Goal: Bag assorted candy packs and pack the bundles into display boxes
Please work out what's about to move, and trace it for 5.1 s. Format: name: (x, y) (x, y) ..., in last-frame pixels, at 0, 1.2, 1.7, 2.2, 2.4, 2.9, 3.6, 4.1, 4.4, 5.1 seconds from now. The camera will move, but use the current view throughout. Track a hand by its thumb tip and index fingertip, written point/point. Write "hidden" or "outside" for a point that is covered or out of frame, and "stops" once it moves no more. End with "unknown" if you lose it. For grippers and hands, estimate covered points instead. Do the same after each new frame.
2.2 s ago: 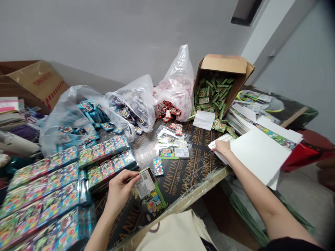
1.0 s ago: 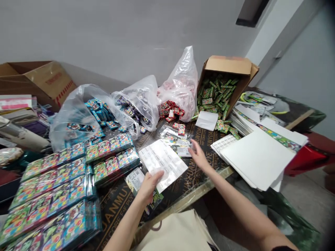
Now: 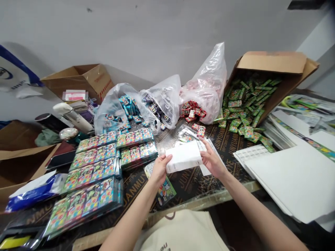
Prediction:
white sheet of small printed labels: (210, 159) (210, 159) (210, 159) (210, 159) (206, 156) (203, 159) (191, 168) stops
creased white backing paper: (184, 156) (171, 176) (175, 190) (187, 182) (189, 178) (189, 183) stops
left hand: (174, 156)/(175, 155) (171, 169)/(169, 172) (171, 168)/(171, 173) (174, 164)/(176, 170) (179, 164)/(180, 166) (174, 175)/(173, 167) (152, 171)/(147, 165) (148, 165)/(149, 165) (155, 170)/(158, 169) (161, 170)/(161, 171)
right hand: (201, 153)/(199, 140) (177, 165)/(172, 163) (173, 164)/(168, 152) (196, 153)/(201, 140) (208, 156)/(219, 140) unknown

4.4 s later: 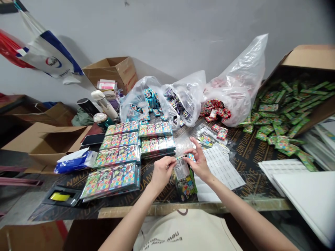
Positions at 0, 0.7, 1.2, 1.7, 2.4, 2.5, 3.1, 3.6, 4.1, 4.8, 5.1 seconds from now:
filled clear candy bag with green printed card: (184, 177) (186, 180) (184, 179) (186, 163) (182, 185) (182, 185) (182, 184) (179, 165) (157, 142) stops
white sheet of small printed labels: (224, 167) (224, 167) (224, 167) (224, 167) (224, 167) (224, 167) (224, 167) (224, 167) (237, 168) (244, 163) (244, 163)
clear candy bag with green printed card: hidden hidden hidden hidden hidden hidden hidden hidden (205, 151) (186, 165) (188, 174)
left hand: (175, 163)/(178, 162) (181, 164)/(181, 165) (178, 160)/(178, 161) (176, 174)/(169, 158) (180, 169)/(184, 168) (180, 169)/(184, 168) (183, 166)/(180, 167) (179, 168)/(179, 159) (176, 149)/(173, 138) (179, 155)/(192, 155) (189, 174)/(199, 169)
right hand: (185, 156)/(193, 139) (180, 158)/(177, 137) (191, 149)/(196, 135) (197, 158)/(202, 136) (190, 162)/(185, 152) (191, 156)/(188, 150) (182, 162)/(183, 165) (199, 146)/(198, 142) (200, 148)/(207, 143) (193, 146)/(199, 141) (192, 149)/(196, 146)

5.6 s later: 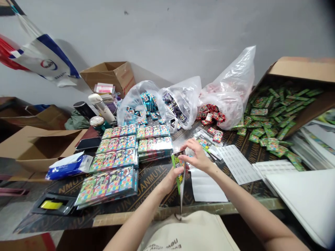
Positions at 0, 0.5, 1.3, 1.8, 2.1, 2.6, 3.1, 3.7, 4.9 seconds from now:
clear candy bag with green printed card: (180, 177) (174, 176) (173, 176) (179, 174) (181, 182) (180, 185) (181, 185) (180, 185) (165, 182)
left hand: (182, 168)/(188, 166) (181, 172)/(186, 165) (171, 163)/(167, 174) (174, 173)/(174, 167) (178, 173)/(180, 166) (176, 172)/(178, 168) (177, 171)/(179, 170) (173, 171)/(173, 173) (184, 177)/(185, 173)
right hand: (180, 157)/(182, 152) (186, 164)/(183, 157) (177, 163)/(175, 161) (181, 176)/(178, 166) (187, 157)/(183, 158) (185, 167)/(183, 164) (187, 169)/(182, 167) (186, 181)/(184, 164) (151, 119)/(154, 110)

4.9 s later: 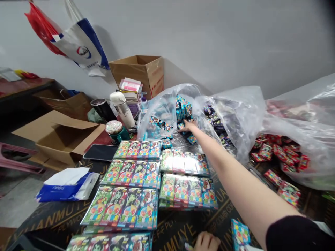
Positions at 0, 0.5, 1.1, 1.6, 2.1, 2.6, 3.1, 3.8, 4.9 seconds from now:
clear candy bag with green printed card: (189, 246) (188, 246) (186, 246) outside outside outside outside outside outside
blue candy pack: hidden (188, 126) (217, 118) (313, 240) outside outside outside hidden hidden
blue candy pack: hidden hidden (204, 114) (234, 164) (229, 171) stops
blue candy pack: hidden hidden (213, 132) (254, 209) (267, 208) stops
right hand: (179, 133)/(184, 121) (184, 132)/(185, 123) (212, 128)/(209, 120) (297, 245)/(272, 203) outside outside outside outside (238, 154)/(235, 147)

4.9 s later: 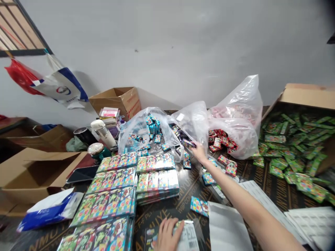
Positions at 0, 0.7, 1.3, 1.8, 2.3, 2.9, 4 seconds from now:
clear candy bag with green printed card: (175, 236) outside (178, 245) (184, 245) (184, 239) outside (173, 238)
purple candy pack: (189, 144) (207, 226) (216, 231) (208, 234) hidden hidden hidden
red candy pack: hidden (228, 166) (228, 166) (228, 166) (228, 166) (218, 174) (209, 225)
left hand: outside/(184, 224) (204, 229)/(201, 228) outside/(184, 213) outside/(187, 212) (195, 248)/(185, 205) (187, 241)/(180, 199) outside/(180, 211)
right hand: (191, 148)/(189, 143) (218, 250)/(210, 209) outside/(217, 214) outside/(211, 212) (226, 186)/(232, 172) (223, 173)/(220, 166) (212, 238)/(207, 210)

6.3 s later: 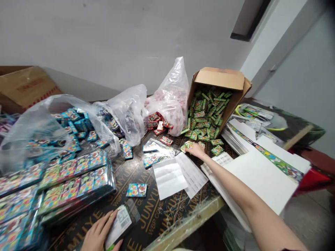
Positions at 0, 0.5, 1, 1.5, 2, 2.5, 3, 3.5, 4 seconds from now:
clear candy bag with green printed card: hidden (96, 250) (96, 250) (96, 250) (106, 233) (102, 238) (105, 240) (121, 232) (119, 241)
green candy pack: (187, 146) (163, 189) outside outside (129, 215) (115, 235) outside hidden hidden
right hand: (185, 149)/(191, 145) (160, 201)/(159, 181) outside/(118, 238) outside (131, 228)/(128, 203) outside/(111, 220) outside/(102, 230) (109, 209)/(117, 194) (108, 218)/(111, 207)

